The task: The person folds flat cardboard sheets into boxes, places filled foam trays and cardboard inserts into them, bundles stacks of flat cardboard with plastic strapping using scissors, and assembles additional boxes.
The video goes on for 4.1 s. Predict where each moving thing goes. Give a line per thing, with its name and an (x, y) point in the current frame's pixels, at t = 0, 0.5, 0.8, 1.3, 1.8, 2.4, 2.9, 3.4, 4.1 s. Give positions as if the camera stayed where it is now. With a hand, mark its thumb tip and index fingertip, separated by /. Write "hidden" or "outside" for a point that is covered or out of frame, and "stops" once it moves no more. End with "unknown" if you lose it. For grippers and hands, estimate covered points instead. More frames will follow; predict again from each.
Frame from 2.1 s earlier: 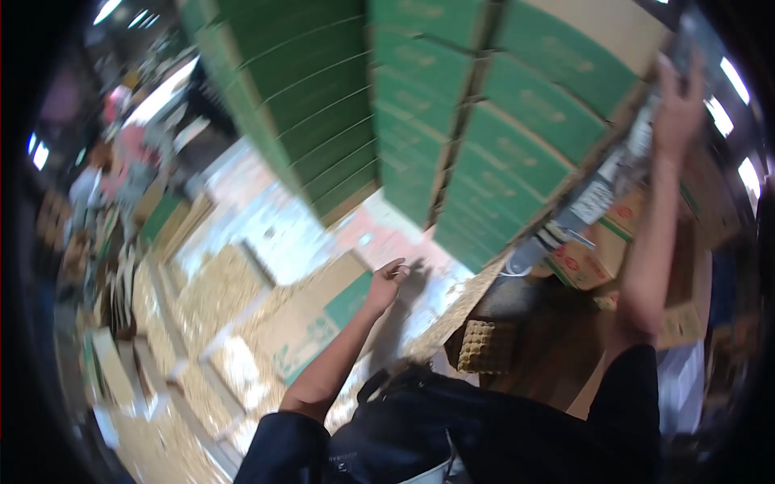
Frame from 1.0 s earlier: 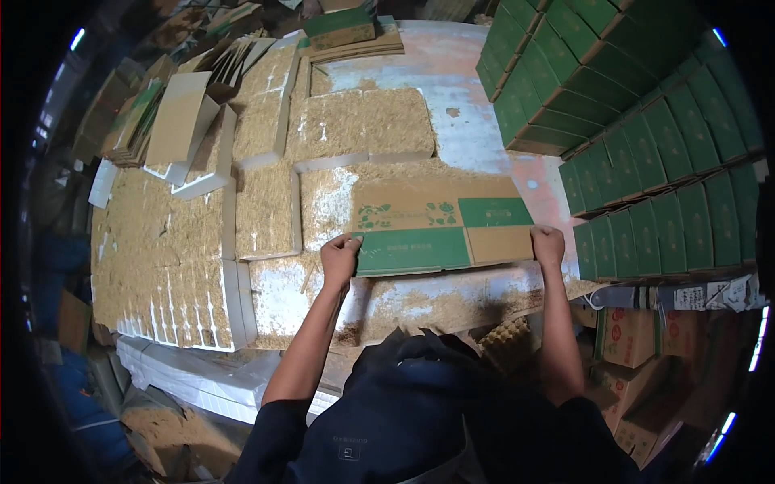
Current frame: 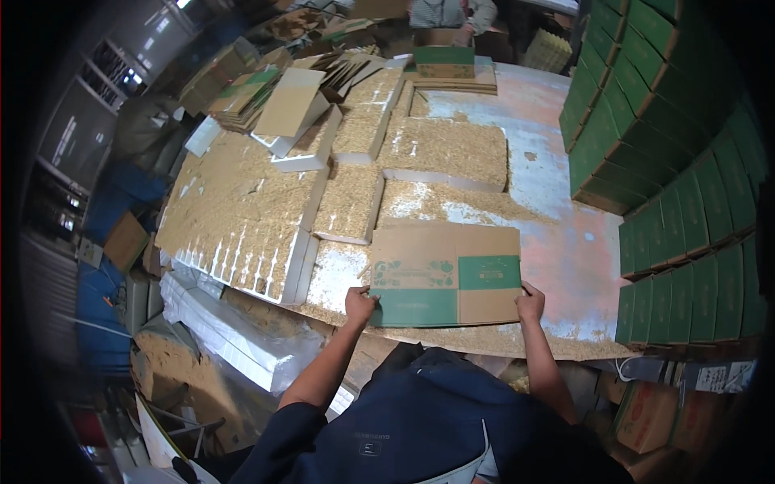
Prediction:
green and brown cardboard box: (446, 275) (464, 241) (465, 252) (468, 257) (470, 262) (442, 254) (440, 258) (431, 265) (437, 263)
left hand: (375, 296)/(367, 286) (385, 271)/(381, 259) (387, 257)/(387, 238) (385, 249)/(393, 252) (395, 267)/(402, 251) (427, 266)/(422, 222) (412, 286)/(407, 259) (408, 263)/(380, 220) (396, 233)/(397, 215)
right hand: (518, 297)/(516, 284) (553, 253)/(549, 248) (565, 246)/(559, 239) (553, 247)/(558, 237) (546, 254)/(558, 243) (482, 235)/(506, 221) (470, 245)/(492, 236) (450, 245)/(457, 232) (461, 290)/(491, 268)

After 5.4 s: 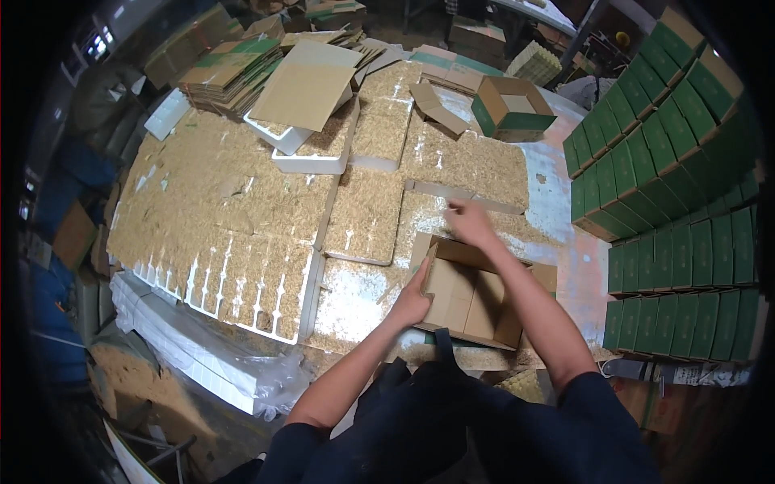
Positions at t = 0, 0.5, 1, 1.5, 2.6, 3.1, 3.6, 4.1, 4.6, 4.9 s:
green and brown cardboard box: (472, 296) (498, 282) (487, 281) (486, 283) (443, 255) (470, 331) (435, 267) (480, 289) (484, 291) (488, 285)
husk-filled white foam tray: (364, 215) (364, 215) (366, 215) (366, 216) (514, 291) (492, 284) (495, 283) (489, 284) (477, 291) (477, 287)
left hand: (431, 296)/(424, 260) (468, 298)/(457, 270) (464, 306)/(457, 278) (458, 297)/(453, 279) (441, 277)/(439, 257) (436, 274)/(438, 269) (432, 272)/(433, 272) (437, 265)/(436, 264) (450, 270)/(441, 262) (453, 269)/(441, 257)
right hand: (445, 214)/(450, 201) (396, 209)/(398, 214) (385, 216)/(386, 220) (381, 212)/(376, 218) (521, 266)/(515, 263) (497, 256)/(494, 252) (503, 264)/(489, 257) (499, 268)/(491, 260) (487, 262)/(487, 261) (479, 279)/(480, 265)

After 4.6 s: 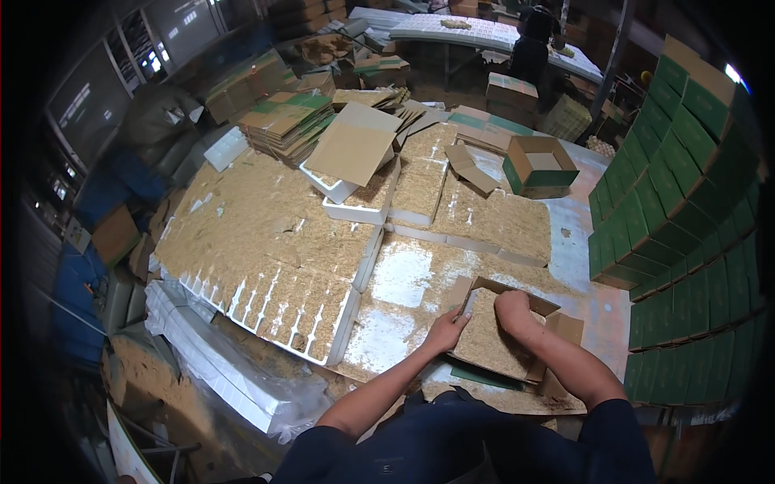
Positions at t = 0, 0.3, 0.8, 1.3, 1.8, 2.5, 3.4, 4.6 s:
plain cardboard insert sheet: (354, 144) (354, 144) (354, 144) (354, 144) (366, 129) (514, 323) (511, 329) (505, 327)
left hand: (469, 316)/(463, 309) (473, 315)/(464, 305) (476, 322)/(467, 303) (393, 201)/(387, 172) (348, 159)/(353, 143) (474, 331)/(482, 319) (487, 353)/(513, 330) (453, 330)/(459, 300)
right hand: (505, 310)/(506, 310) (495, 324)/(497, 312) (483, 340)/(485, 306) (486, 333)/(491, 309) (518, 339)/(523, 321) (528, 326)/(538, 316) (538, 362)/(535, 358) (514, 335)/(525, 332)

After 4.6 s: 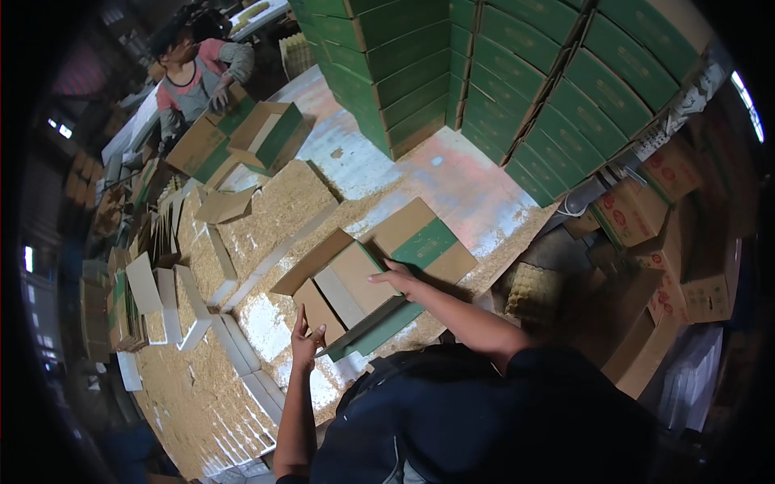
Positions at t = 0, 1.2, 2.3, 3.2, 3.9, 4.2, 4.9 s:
green and brown cardboard box: (345, 288) (448, 163) stops
green and brown cardboard box: (412, 257) (373, 283) (307, 307) (313, 355) (299, 363) (274, 376) (301, 359)
plain cardboard insert sheet: (339, 298) (454, 153) stops
left hand: (326, 330)/(306, 305) (349, 346)/(337, 344) (306, 373)/(301, 375) (293, 390)/(293, 380) (285, 388)/(281, 375) (264, 373)/(242, 350) (316, 370)/(306, 360)
right hand: (372, 280)/(388, 259) (456, 251)/(457, 246) (422, 261)/(414, 242) (372, 255)/(384, 229) (370, 277)/(359, 241) (342, 305)/(317, 277) (336, 304)/(344, 288)

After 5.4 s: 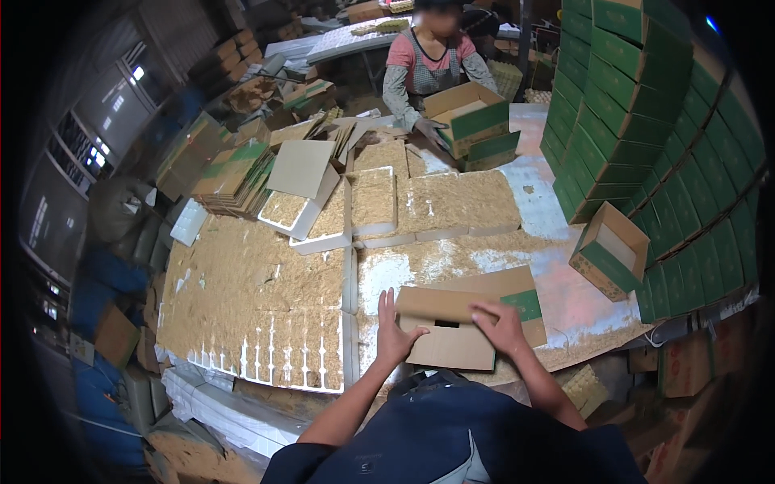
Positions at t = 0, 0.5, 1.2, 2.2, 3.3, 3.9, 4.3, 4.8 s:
green and brown cardboard box: (448, 327) (445, 331) (445, 347) (450, 334) (463, 323) (415, 298) (408, 300) (408, 297)
husk-filled white foam tray: (493, 200) (493, 200) (493, 200) (480, 203) (517, 266) (470, 320) (459, 321) (461, 318)
left hand: (424, 330)/(391, 291) (421, 332)/(413, 307) (385, 319)/(402, 330) (409, 336)/(405, 320) (422, 323)/(413, 297) (428, 311)/(418, 295) (415, 309)/(420, 303) (411, 305)/(422, 307)
right hand: (478, 315)/(476, 302) (475, 371)/(488, 335) (495, 368)/(498, 341) (491, 222)/(494, 229) (570, 248)/(558, 247) (513, 279)/(509, 279) (494, 280)/(485, 277) (496, 282)/(491, 270)

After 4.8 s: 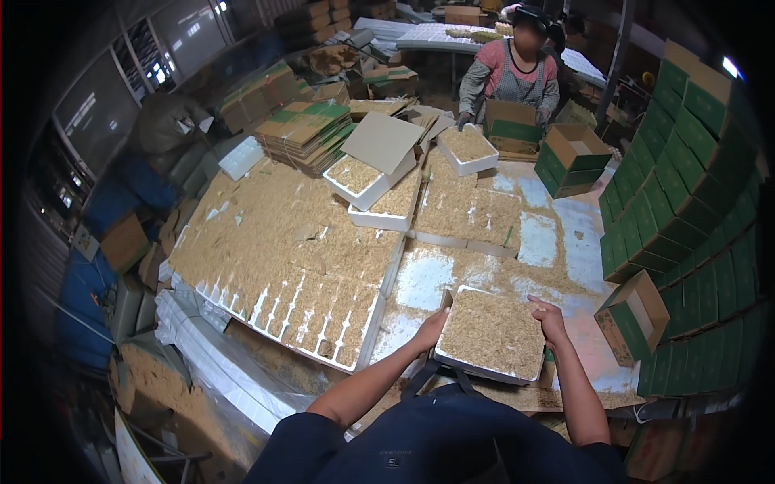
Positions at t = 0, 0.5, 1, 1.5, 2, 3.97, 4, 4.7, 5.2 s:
green and brown cardboard box: (446, 300) (446, 303) (448, 301) (447, 299) (481, 375) hidden hidden (497, 352) (496, 353)
husk-filled white foam tray: (492, 335) (495, 334) (498, 331) (497, 328) (498, 333) (514, 325) (514, 324) (523, 303) (524, 314)
left hand: (448, 308)/(455, 314) (449, 311)/(455, 315) (454, 312)/(459, 316) (449, 307)/(455, 317) (446, 320)/(449, 304) (460, 353)/(454, 321) (460, 352)/(455, 320) (460, 345)/(469, 334) (456, 346)/(466, 342)
right hand: (532, 312)/(529, 299) (530, 304)/(527, 298) (533, 302)/(531, 298) (530, 303)/(527, 294) (527, 302)/(526, 296) (550, 297)/(546, 293) (549, 296)/(545, 292) (564, 287)/(555, 288) (560, 291)/(560, 290)

